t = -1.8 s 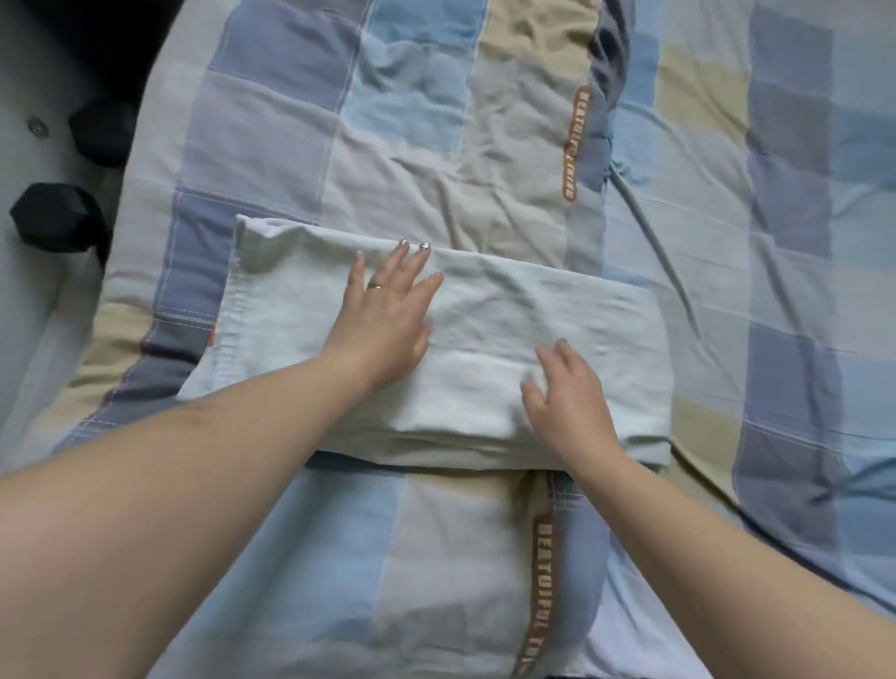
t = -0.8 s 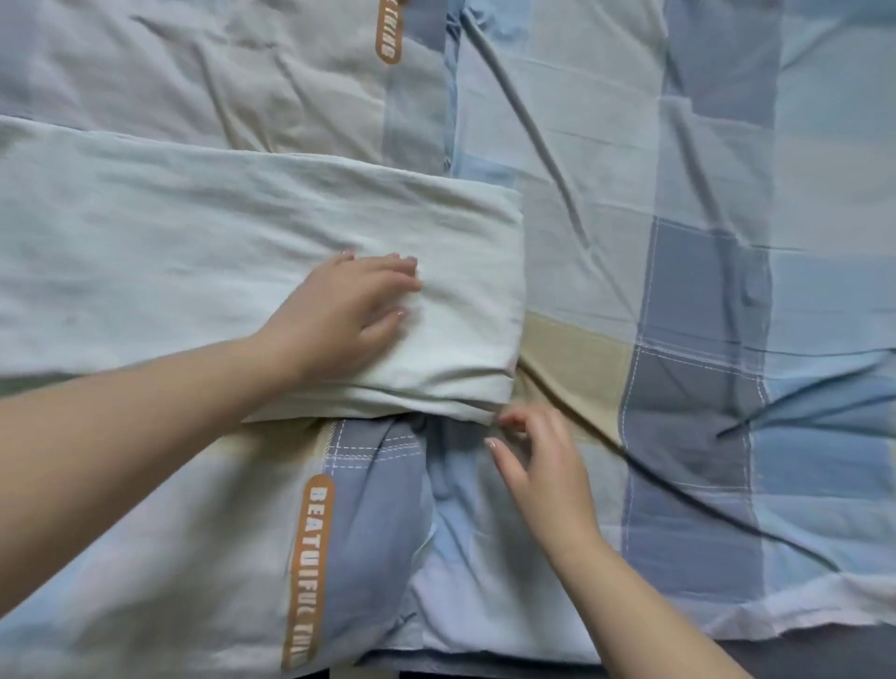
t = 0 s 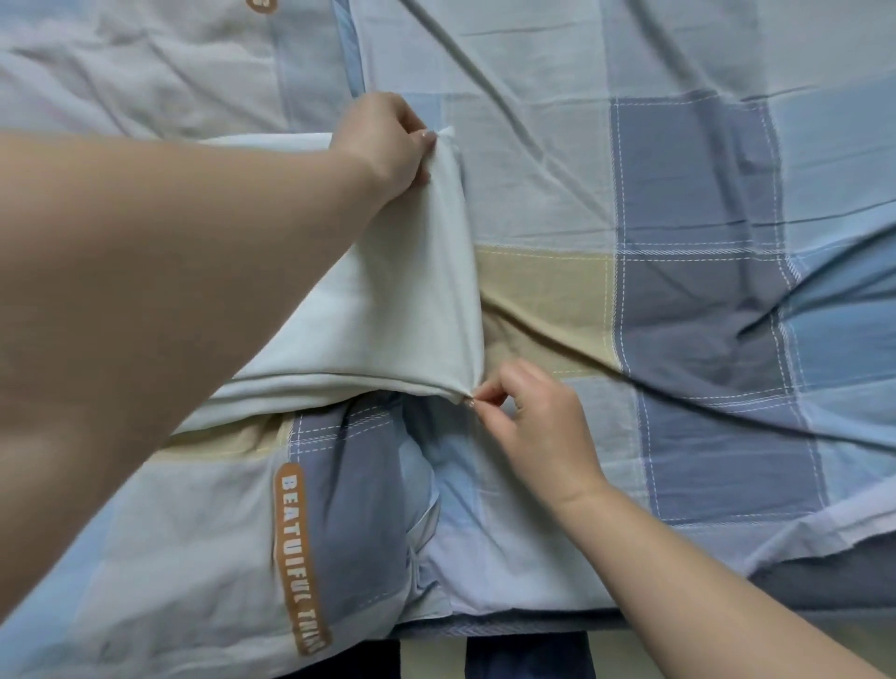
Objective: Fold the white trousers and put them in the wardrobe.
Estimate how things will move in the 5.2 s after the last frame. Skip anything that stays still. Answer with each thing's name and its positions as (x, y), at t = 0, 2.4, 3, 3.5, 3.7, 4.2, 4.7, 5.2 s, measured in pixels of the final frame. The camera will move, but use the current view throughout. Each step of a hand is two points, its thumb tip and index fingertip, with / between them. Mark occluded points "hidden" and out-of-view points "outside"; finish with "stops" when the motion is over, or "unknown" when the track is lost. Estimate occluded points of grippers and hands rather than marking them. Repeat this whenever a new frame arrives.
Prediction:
white trousers: (357, 301) hidden (54, 319) (66, 319) outside (13, 329) (28, 307) (17, 317)

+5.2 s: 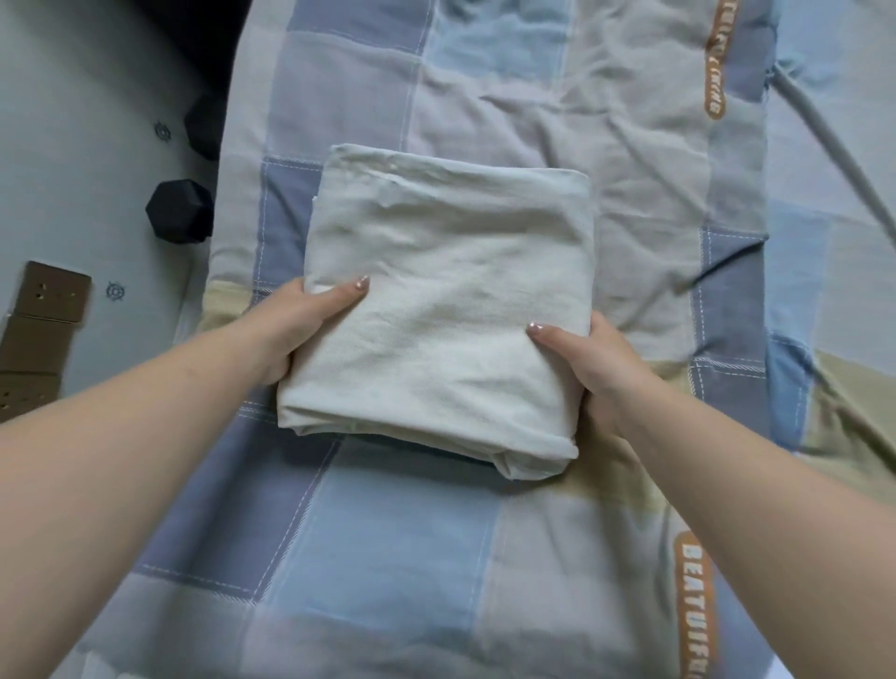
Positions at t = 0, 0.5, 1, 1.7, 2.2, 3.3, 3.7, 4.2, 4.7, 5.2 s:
white trousers: (445, 311) (757, 463) hidden hidden hidden hidden hidden hidden hidden hidden
left hand: (373, 279)/(368, 286) (655, 457)/(573, 421) unknown
right hand: (517, 325)/(537, 309) outside unknown

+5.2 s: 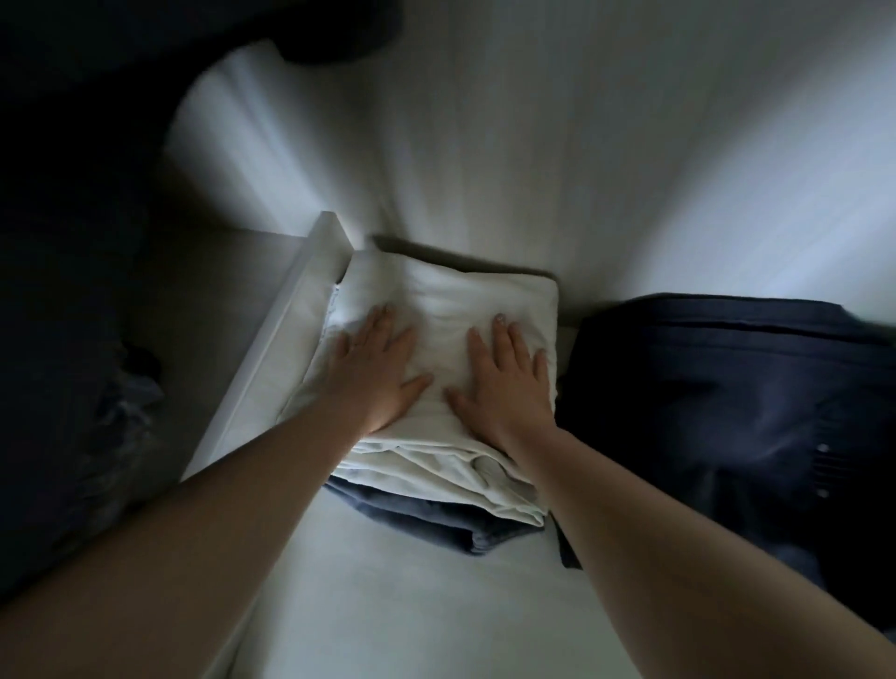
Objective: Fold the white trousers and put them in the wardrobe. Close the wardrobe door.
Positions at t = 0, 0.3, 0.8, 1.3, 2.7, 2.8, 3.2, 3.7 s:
left hand: (430, 368)/(408, 319) (437, 443)/(441, 425) unknown
right hand: (454, 380)/(476, 325) (515, 419)/(499, 391) unknown

